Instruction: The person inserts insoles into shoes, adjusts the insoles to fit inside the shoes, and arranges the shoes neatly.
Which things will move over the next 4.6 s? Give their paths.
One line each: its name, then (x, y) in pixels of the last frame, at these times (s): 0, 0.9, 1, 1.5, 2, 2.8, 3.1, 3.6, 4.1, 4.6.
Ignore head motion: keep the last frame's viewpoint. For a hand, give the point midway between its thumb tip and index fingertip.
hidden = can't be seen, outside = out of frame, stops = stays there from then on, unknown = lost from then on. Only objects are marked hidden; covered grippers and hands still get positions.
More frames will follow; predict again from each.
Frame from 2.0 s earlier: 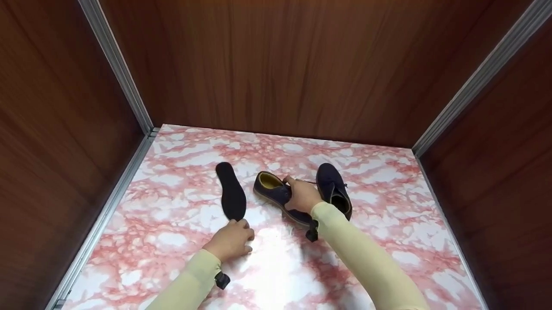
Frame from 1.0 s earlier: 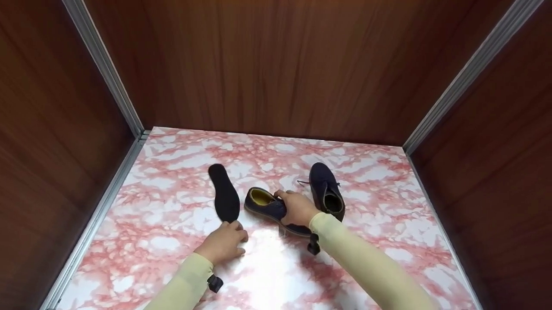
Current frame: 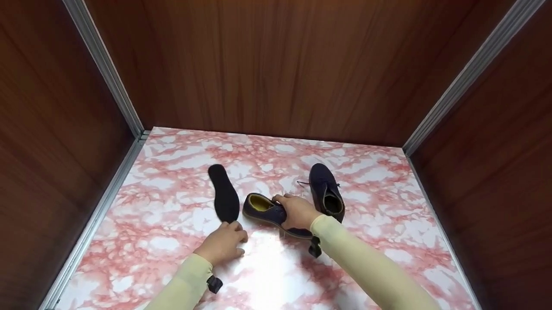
right hand: (281, 210) (281, 216) (281, 216) (282, 214) (282, 215) (281, 217) (287, 208) (296, 192) (292, 204) (291, 202)

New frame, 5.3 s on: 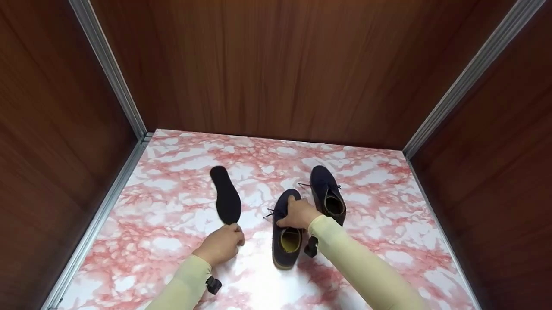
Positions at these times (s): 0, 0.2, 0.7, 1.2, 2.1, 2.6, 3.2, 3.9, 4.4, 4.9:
navy shoe with yellow lining: (288, 227) (289, 228) (292, 226) (292, 223) (288, 221) (285, 224) (280, 227) (279, 229) (276, 230) (275, 233)
left hand: (242, 243) (242, 244) (243, 244) (243, 244) (243, 243) (243, 243) (264, 222) (268, 222) (264, 225) (266, 228)
right hand: (289, 206) (289, 207) (289, 210) (287, 211) (282, 214) (276, 215) (280, 215) (279, 217) (288, 221) (305, 232)

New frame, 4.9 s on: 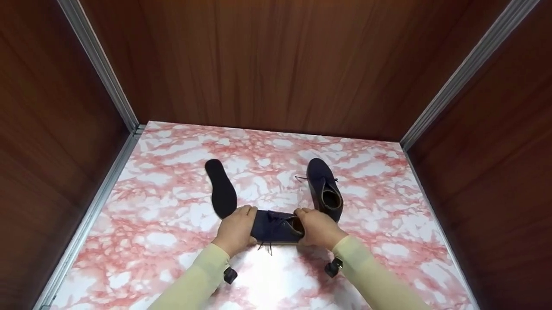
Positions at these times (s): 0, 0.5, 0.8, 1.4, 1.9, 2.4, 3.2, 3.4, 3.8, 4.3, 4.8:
black insole: (222, 189) (222, 189) (222, 189) (222, 189) (222, 189) (222, 189) (235, 185) (236, 184) (235, 185) (240, 190) (242, 191)
right hand: (302, 226) (301, 230) (295, 225) (284, 194) (254, 177) (233, 193) (241, 194) (243, 186) (244, 185) (250, 185) (251, 188)

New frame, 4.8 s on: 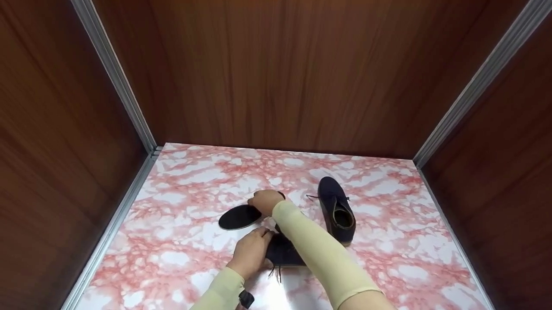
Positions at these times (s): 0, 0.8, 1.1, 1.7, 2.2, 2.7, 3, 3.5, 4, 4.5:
black insole: (254, 210) (256, 211) (259, 211) (262, 211) (269, 213) (269, 209) (269, 211) (271, 209) (275, 207) (279, 205)
right hand: (262, 207) (264, 208) (268, 210) (270, 209) (275, 213) (271, 212) (270, 211) (271, 207) (273, 204) (278, 203)

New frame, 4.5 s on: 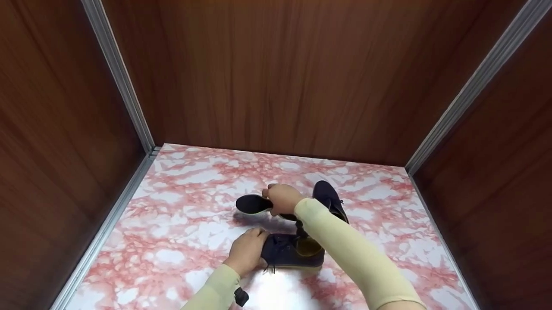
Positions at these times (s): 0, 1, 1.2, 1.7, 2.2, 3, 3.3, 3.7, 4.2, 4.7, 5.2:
black insole: (275, 206) (310, 216) (314, 218) (323, 223) (329, 233) (332, 241) stops
left hand: (272, 247) (272, 247) (272, 247) (273, 245) (273, 245) (273, 246) (272, 245) (275, 244) (305, 240) stops
right hand: (274, 204) (308, 213) (312, 215) (323, 222) (329, 231) stops

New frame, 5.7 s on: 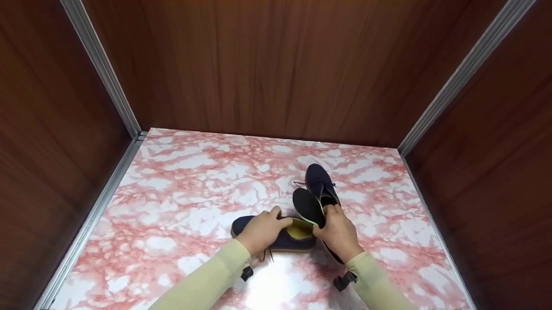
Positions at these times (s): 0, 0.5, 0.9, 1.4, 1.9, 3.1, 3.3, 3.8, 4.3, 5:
black insole: (323, 223) (322, 224) (325, 220) (327, 208) (331, 206) (334, 221) (334, 220) (328, 223) (323, 227) (311, 229)
left hand: (291, 221) (282, 233) stops
right hand: (324, 217) (324, 218) (326, 213) (329, 200) (330, 200) (328, 221) (327, 220) (322, 222) (317, 226) (322, 227)

